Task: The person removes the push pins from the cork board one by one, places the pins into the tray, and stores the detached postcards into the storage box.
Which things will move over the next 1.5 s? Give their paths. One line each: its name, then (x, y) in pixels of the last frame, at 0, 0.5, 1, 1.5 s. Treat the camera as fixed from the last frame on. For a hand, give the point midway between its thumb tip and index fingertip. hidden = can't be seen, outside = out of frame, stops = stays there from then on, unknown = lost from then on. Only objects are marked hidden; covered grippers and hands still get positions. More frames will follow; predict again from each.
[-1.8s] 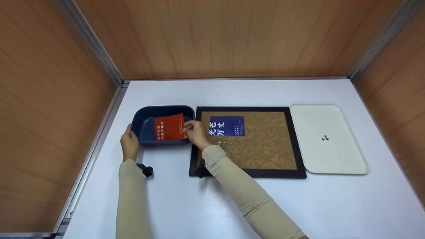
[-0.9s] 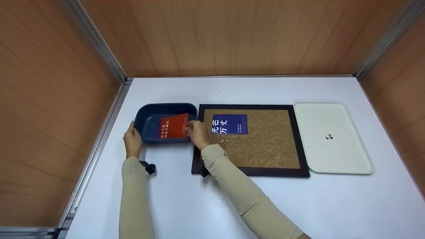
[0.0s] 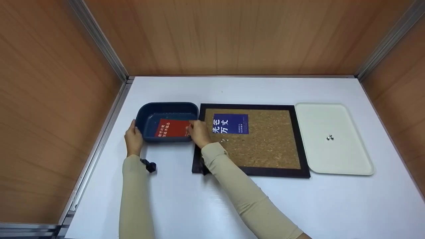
right hand: (184, 128) (186, 124) (187, 123) (192, 120)

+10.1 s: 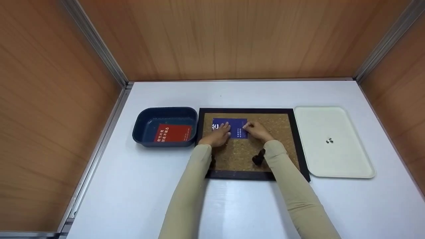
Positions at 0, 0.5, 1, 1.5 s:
metal push pin: (243, 128) (247, 128) (256, 127) (272, 127)
right hand: (241, 128) (246, 129) (255, 127) (271, 127)

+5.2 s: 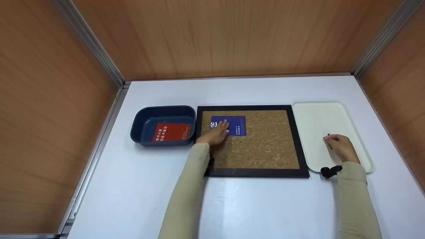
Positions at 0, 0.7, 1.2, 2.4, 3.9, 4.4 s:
right hand: (322, 140) (322, 140) (322, 139) (323, 129) (282, 115) (267, 116)

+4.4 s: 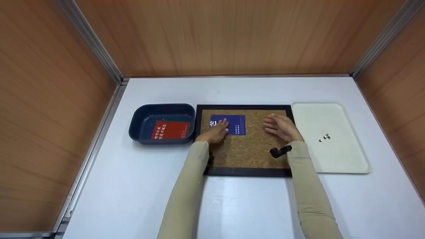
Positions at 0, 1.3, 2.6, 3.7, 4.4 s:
right hand: (266, 116) (248, 119) (244, 121) (241, 127) (241, 127)

